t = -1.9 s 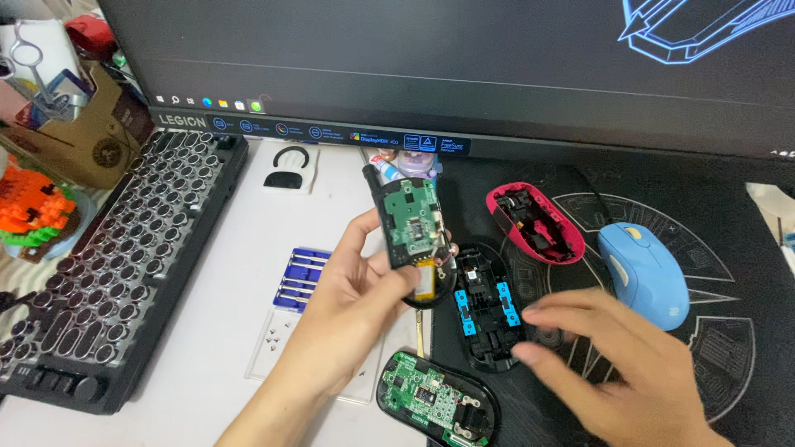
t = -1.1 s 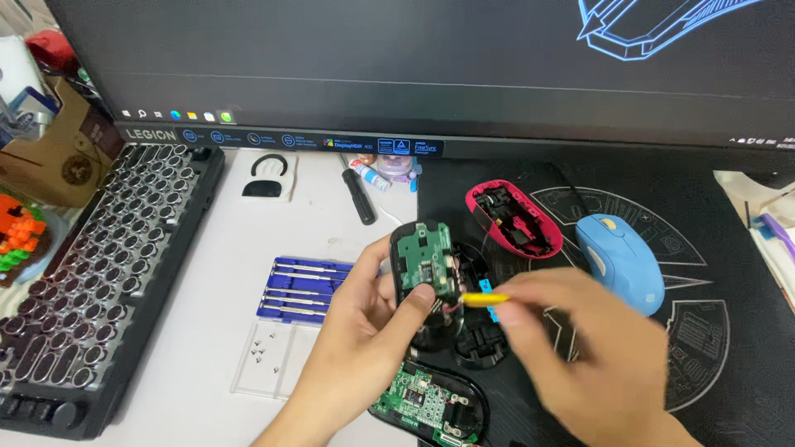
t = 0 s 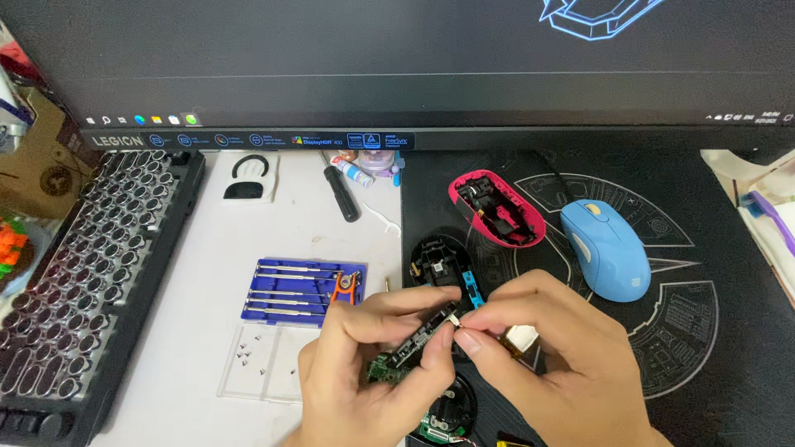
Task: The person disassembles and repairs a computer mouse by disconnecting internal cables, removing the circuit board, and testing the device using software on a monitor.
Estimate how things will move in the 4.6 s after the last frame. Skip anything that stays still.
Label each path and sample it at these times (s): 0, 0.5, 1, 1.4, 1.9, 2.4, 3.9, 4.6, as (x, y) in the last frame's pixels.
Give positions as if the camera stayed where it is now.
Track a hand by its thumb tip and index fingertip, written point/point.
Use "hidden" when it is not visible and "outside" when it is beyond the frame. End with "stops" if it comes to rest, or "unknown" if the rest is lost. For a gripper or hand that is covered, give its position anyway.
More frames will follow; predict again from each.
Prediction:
black mouse base with dark green circuit board: (416, 344) (422, 340) (429, 339) (439, 335) (411, 334) (353, 272) (408, 321) (442, 314)
small silver and yellow battery: (520, 337) (522, 343) (512, 336) (513, 337) (507, 335) (518, 310) hidden hidden
left hand: (451, 338)/(404, 339) (452, 338)/(415, 337) (443, 341)/(424, 333) (449, 343)/(429, 330) (440, 329)/(411, 325) (363, 254)/(345, 230) (410, 305)/(359, 311) (442, 334)/(389, 344)
right hand: (464, 331)/(468, 330) (477, 326)/(475, 334) (472, 320)/(473, 328) (476, 317)/(475, 323) (472, 320)/(472, 322) (513, 281)/(507, 278) (479, 329)/(474, 327) (487, 312)/(478, 298)

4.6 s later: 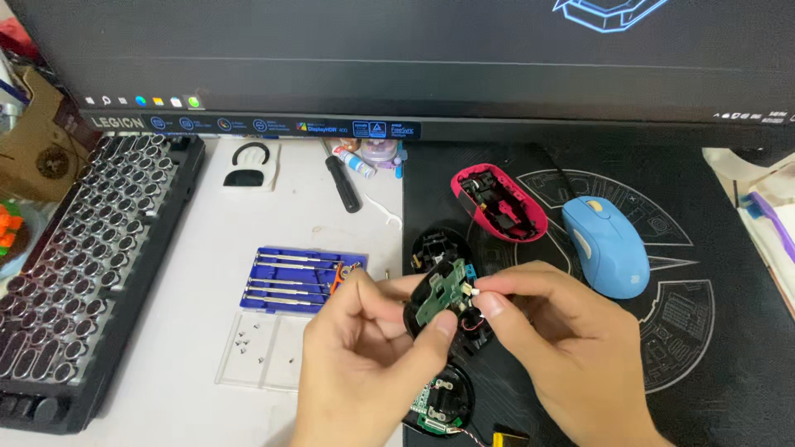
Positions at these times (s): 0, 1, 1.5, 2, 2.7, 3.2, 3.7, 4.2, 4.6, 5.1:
black mouse base with dark green circuit board: (445, 302) (458, 320) (413, 279) (377, 247) (352, 248) (380, 259) (403, 289) (435, 330) (425, 337) (424, 339)
pink mouse top shell: (499, 202) (499, 202) (499, 202) (499, 202) (499, 202) (490, 208) (526, 227) (498, 271) (474, 296) (473, 302)
left hand: (444, 321)/(392, 330) (473, 341)/(420, 357) (405, 269)/(397, 243) (349, 231)/(366, 221) (351, 230)/(358, 215) (378, 256)/(383, 213) (420, 278)/(417, 252) (460, 340)/(451, 290) (460, 336)/(473, 287) (459, 336)/(472, 305)
right hand: (489, 301)/(481, 287) (493, 298)/(494, 297) (515, 304)/(503, 302) (533, 356)/(534, 356) (528, 302)/(523, 300) (475, 221)/(509, 161) (518, 242)/(513, 210) (486, 294)/(487, 209) (494, 320)/(463, 237) (504, 325)/(461, 243)

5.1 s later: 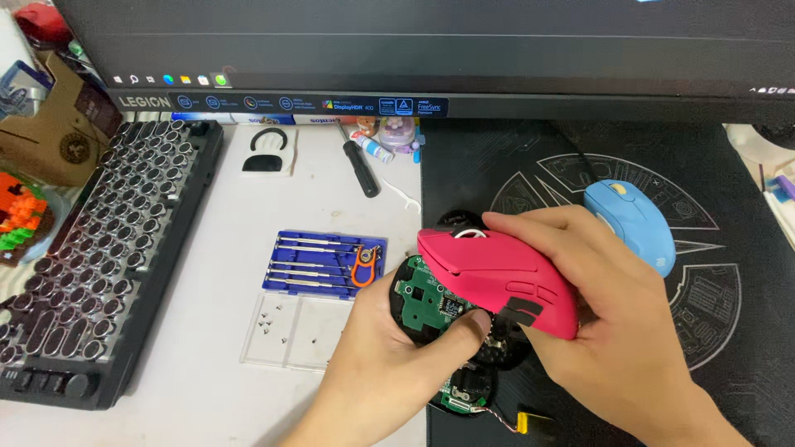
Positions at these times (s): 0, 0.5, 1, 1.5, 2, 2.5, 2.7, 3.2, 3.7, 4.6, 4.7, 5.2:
black mouse base with dark green circuit board: (450, 315) (456, 299) (466, 312) (468, 316) (469, 317) (464, 317) (464, 317) (461, 317) (447, 318) (430, 318) (429, 317) (415, 313)
pink mouse top shell: (499, 279) (544, 231) (562, 241) (544, 257) (529, 259) (524, 273) (521, 275) (519, 275) (510, 284) (502, 299) (503, 298) (488, 302)
left hand: (486, 312)/(499, 282) (472, 297)/(483, 248) (460, 305)/(491, 271) (469, 311)/(489, 285) (485, 312)/(500, 282) (482, 312)/(492, 304) (480, 312)/(485, 313) (477, 311)/(480, 316) (479, 310)/(475, 304) (471, 316)/(465, 316) (472, 317)/(449, 337) (483, 308)/(462, 323)
right hand: (530, 303)/(487, 220) (529, 265)/(517, 200) (530, 261)/(543, 200) (512, 277)/(528, 216) (497, 274)/(514, 216) (493, 288)/(511, 224) (492, 291)/(512, 223) (493, 287)/(509, 226) (490, 301)/(498, 235) (486, 309)/(489, 244) (487, 310)/(489, 244) (496, 317)/(480, 246)

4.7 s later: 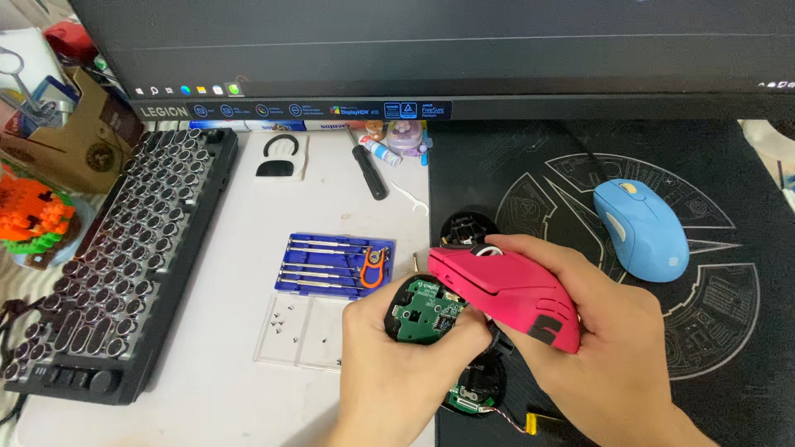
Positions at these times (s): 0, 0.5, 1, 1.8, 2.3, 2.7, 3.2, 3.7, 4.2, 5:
black mouse base with dark green circuit board: (435, 314) (421, 310) (465, 314) (498, 330) (500, 333) (395, 311) (460, 417) outside outside outside
pink mouse top shell: (507, 294) (493, 299) (507, 269) (514, 256) (513, 253) (391, 229) (456, 332) (447, 348) (444, 355) (447, 358)
small silver and yellow battery: hidden hidden hidden (589, 311) (589, 311) (589, 311) (579, 383) hidden hidden hidden
left hand: (478, 314)/(455, 334) (489, 305)/(468, 320) (481, 305)/(489, 284) (452, 250)/(498, 242) (469, 268)/(485, 247) (360, 249)/(396, 238) (402, 353)/(427, 321) (419, 367)/(436, 359) (415, 373)/(439, 361) (424, 379)/(452, 362)
right hand: (492, 307)/(494, 242) (502, 314)/(484, 244) (509, 289)/(494, 218) (560, 236)/(514, 212) (560, 231)/(522, 208) (613, 276)/(589, 260) (579, 355)/(568, 351) (474, 438)/(477, 430) (470, 439)/(476, 439) (473, 435)/(480, 438)

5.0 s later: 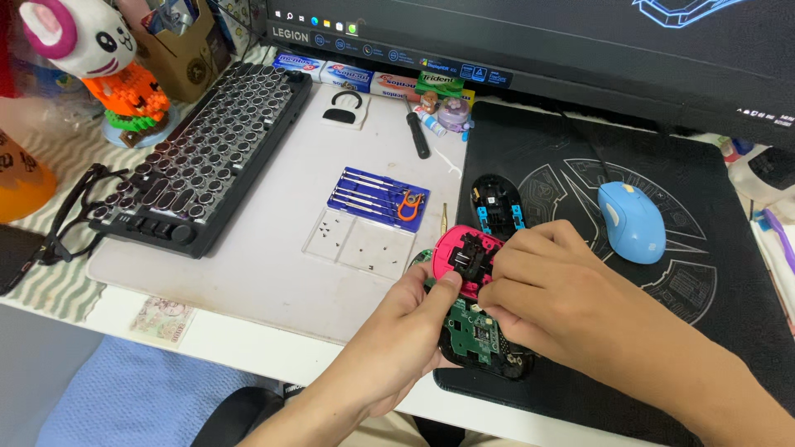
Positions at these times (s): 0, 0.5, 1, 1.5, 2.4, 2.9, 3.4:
black mouse base with dark green circuit board: (484, 339) (482, 342) (484, 345) (479, 332) (529, 323) (542, 297) (587, 280)
pink mouse top shell: (472, 261) (475, 263) (480, 268) (474, 255) (552, 282) (570, 282) (596, 228)
left hand: (453, 269)/(473, 268) (458, 275)/(476, 275) (466, 284)/(479, 284) (454, 269)/(466, 285) (504, 265)/(537, 267) (544, 299)/(549, 259) (608, 323)/(606, 267)
right hand: (484, 309)/(491, 309) (489, 301)/(494, 312) (489, 303)/(496, 317) (482, 300)/(482, 305) (581, 313)/(568, 251) (583, 322)/(571, 247) (622, 279)/(569, 255)

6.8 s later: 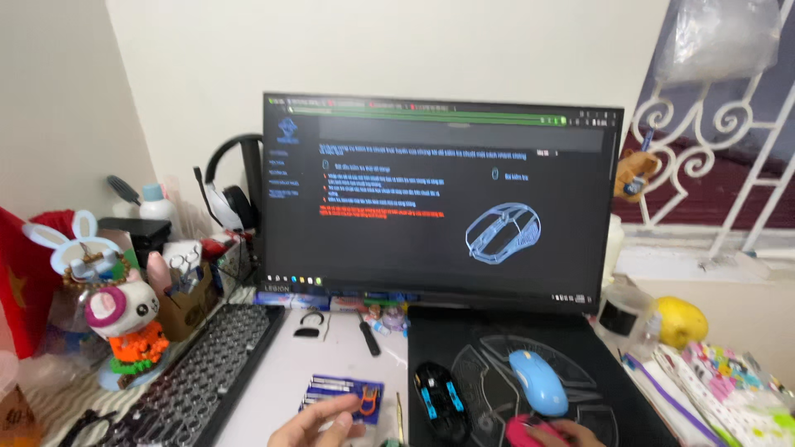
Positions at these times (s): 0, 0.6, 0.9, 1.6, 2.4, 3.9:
black mouse base with dark green circuit board: hidden outside outside outside outside (523, 417)
pink mouse top shell: hidden outside outside outside outside (562, 423)
small silver and yellow battery: hidden hidden hidden outside outside (544, 442)
left hand: (351, 419)/(357, 403) outside outside outside outside/(512, 426) (505, 388)/(500, 398)

